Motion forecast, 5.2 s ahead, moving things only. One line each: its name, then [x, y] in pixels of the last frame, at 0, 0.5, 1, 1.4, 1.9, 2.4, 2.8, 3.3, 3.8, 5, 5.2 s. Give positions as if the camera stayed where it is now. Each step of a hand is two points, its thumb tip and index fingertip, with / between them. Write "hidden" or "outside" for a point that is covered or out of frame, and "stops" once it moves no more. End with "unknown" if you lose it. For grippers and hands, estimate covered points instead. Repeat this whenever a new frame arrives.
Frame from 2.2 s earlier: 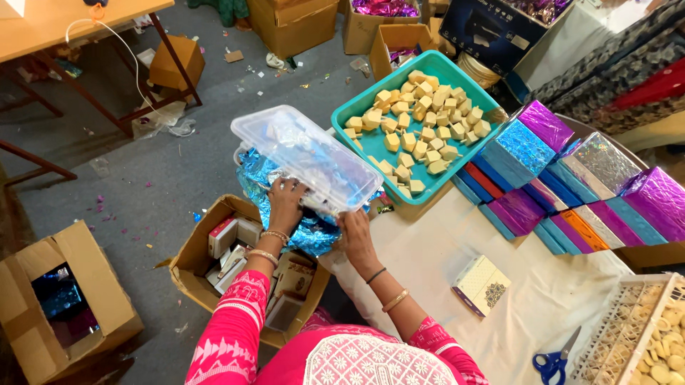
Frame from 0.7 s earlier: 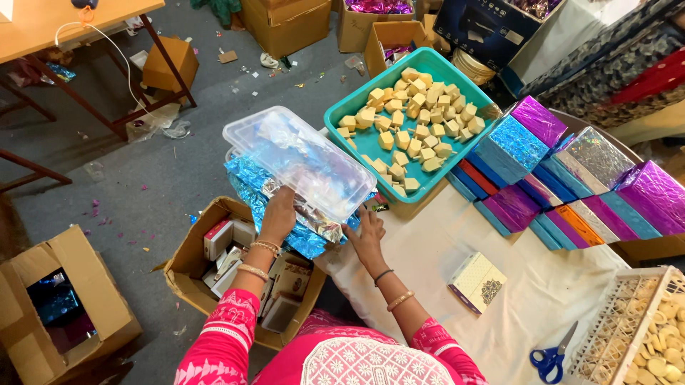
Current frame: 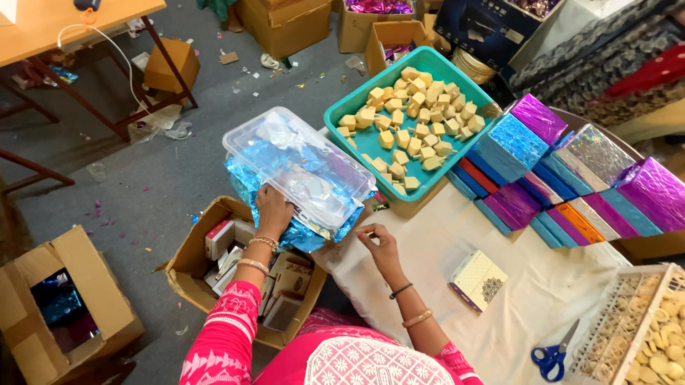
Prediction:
blue and silver foil sheet: hidden hidden [328, 220] [323, 223] [332, 228] [337, 226] [333, 229] [326, 228] [324, 229] [361, 227] [364, 229]
left hand: [289, 203]/[283, 175] [301, 187]/[283, 168] [285, 182]/[285, 186] [288, 173]/[285, 168] [310, 190]/[305, 181] [306, 188]/[307, 179] [302, 192]/[304, 174] [296, 188]/[300, 175] [296, 188]/[303, 172] [291, 214]/[288, 189] [292, 201]/[293, 181]
right hand: [358, 238]/[358, 233] [348, 214]/[358, 200] [337, 232]/[345, 212] [348, 239]/[345, 229] [347, 252]/[336, 248] [361, 255]/[355, 249] [354, 258]/[348, 254] [352, 260]/[341, 247] [356, 219]/[353, 209] [380, 238]/[378, 235] [381, 243]/[378, 240]

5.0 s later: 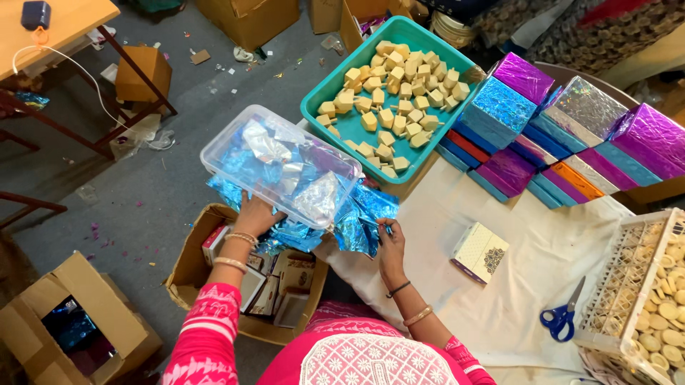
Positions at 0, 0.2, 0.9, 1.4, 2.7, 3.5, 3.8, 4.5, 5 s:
blue and silver foil sheet: [359, 217] [361, 220] [357, 220] [354, 223] [362, 227] [369, 232] [366, 235] [361, 229] [367, 228]
left hand: [287, 212]/[281, 186] [287, 198]/[285, 177] [273, 207]/[258, 197] [280, 217]/[273, 212] [306, 241]/[318, 230] [303, 237]/[316, 226] [304, 236]/[315, 228] stops
right hand: [379, 226]/[376, 224] [380, 232]/[378, 229] [366, 236]/[367, 230] [360, 237]/[355, 228] [377, 247]/[371, 241] [388, 260]/[384, 253] [388, 267]/[385, 257] [373, 255]/[383, 251] [390, 256]/[392, 250]

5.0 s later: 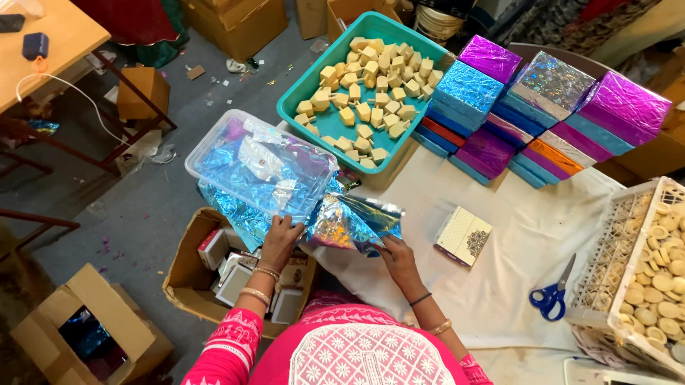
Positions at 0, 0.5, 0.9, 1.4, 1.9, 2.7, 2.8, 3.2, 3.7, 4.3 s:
blue and silver foil sheet: [352, 222] [358, 234] [366, 230] [368, 225] [371, 225] [383, 222] [386, 223] [425, 217] [382, 234] [385, 247]
left hand: [296, 235]/[301, 229] [303, 233]/[300, 229] [304, 232]/[299, 225] [319, 226]/[324, 221] [317, 228]/[324, 218] [317, 230]/[322, 225] [318, 231]/[322, 225] [310, 235]/[315, 223] [299, 239]/[300, 222] [303, 226]/[308, 210]
right hand: [378, 248]/[379, 242] [397, 271]/[390, 266] [401, 254]/[396, 245] [400, 246]/[395, 245] [404, 241]/[400, 242] [417, 232]/[413, 233] [422, 230]/[417, 231] [469, 235]/[468, 233] [385, 275]/[382, 273] [369, 247]/[372, 235]

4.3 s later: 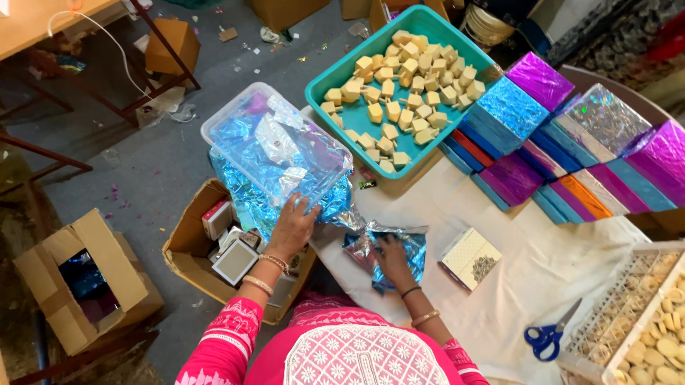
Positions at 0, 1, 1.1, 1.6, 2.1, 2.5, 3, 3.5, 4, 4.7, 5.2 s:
blue and silver foil sheet: [387, 252] [415, 257] [424, 265] [441, 283] [463, 275] [466, 276] [481, 273] [475, 284] [489, 299] [465, 293] [463, 289]
left hand: [310, 219]/[317, 204] [389, 221]/[388, 219] [400, 233]/[400, 216] [413, 256]/[407, 252] [418, 234]/[421, 235] [427, 224]/[422, 221] [438, 236]/[435, 230] [439, 251]/[443, 248] [446, 258]/[456, 255] [451, 248]/[451, 242] [455, 244]/[454, 239]
right hand: [372, 250]/[377, 238] [448, 292]/[447, 288] [455, 296]/[453, 289] [492, 299]/[489, 289] [517, 286]/[511, 280] [520, 290]/[513, 285] [528, 296]/[523, 291] [515, 295]/[543, 286] [457, 267]/[457, 266] stops

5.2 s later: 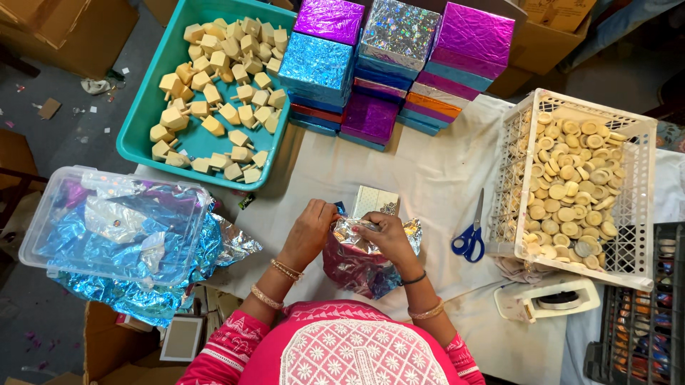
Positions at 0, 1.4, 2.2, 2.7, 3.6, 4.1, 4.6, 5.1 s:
blue and silver foil sheet: [369, 252] [363, 236] [362, 227] [351, 235] [307, 236] [302, 229] [322, 234] [344, 215]
left hand: [338, 218]/[334, 214] [350, 228]/[353, 221] [337, 218]/[336, 214] [334, 216]/[333, 202] [339, 222]/[347, 206] [341, 221]/[348, 205] [322, 209]/[329, 196] [293, 207]/[295, 193]
right hand: [355, 229]/[359, 231] [364, 224]/[365, 223] [377, 218]/[377, 222] [376, 219]/[376, 219] [377, 217]/[376, 214] [367, 228]/[367, 224] [358, 252]/[358, 232] [400, 222]/[401, 216]

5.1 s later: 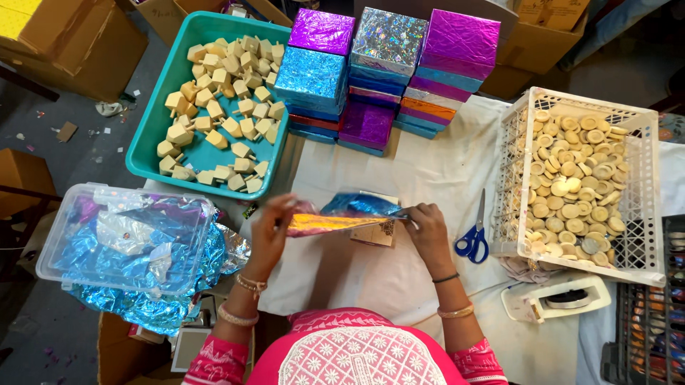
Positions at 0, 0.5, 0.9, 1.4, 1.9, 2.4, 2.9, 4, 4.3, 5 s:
blue and silver foil sheet: [342, 217] [364, 229] [368, 224] [370, 224] [373, 222] [369, 225] [365, 227] [371, 237] [356, 233] [363, 238]
left hand: [292, 211]/[293, 196] [318, 271]/[332, 266] [314, 265]/[326, 259] [313, 263]/[322, 257] [311, 259]/[314, 253] [319, 275]/[323, 268] [335, 282]/[337, 278] [303, 255]/[308, 253] [297, 253]/[299, 259] [298, 267]/[301, 272]
right hand: [400, 223]/[401, 216] [425, 248]/[420, 236] [431, 245]/[434, 235] [437, 242]/[440, 232] [446, 234]/[445, 228] [442, 233]/[440, 228] [441, 225]/[436, 217] [426, 182]/[428, 179] [394, 169]/[399, 154] [404, 249]/[417, 240]

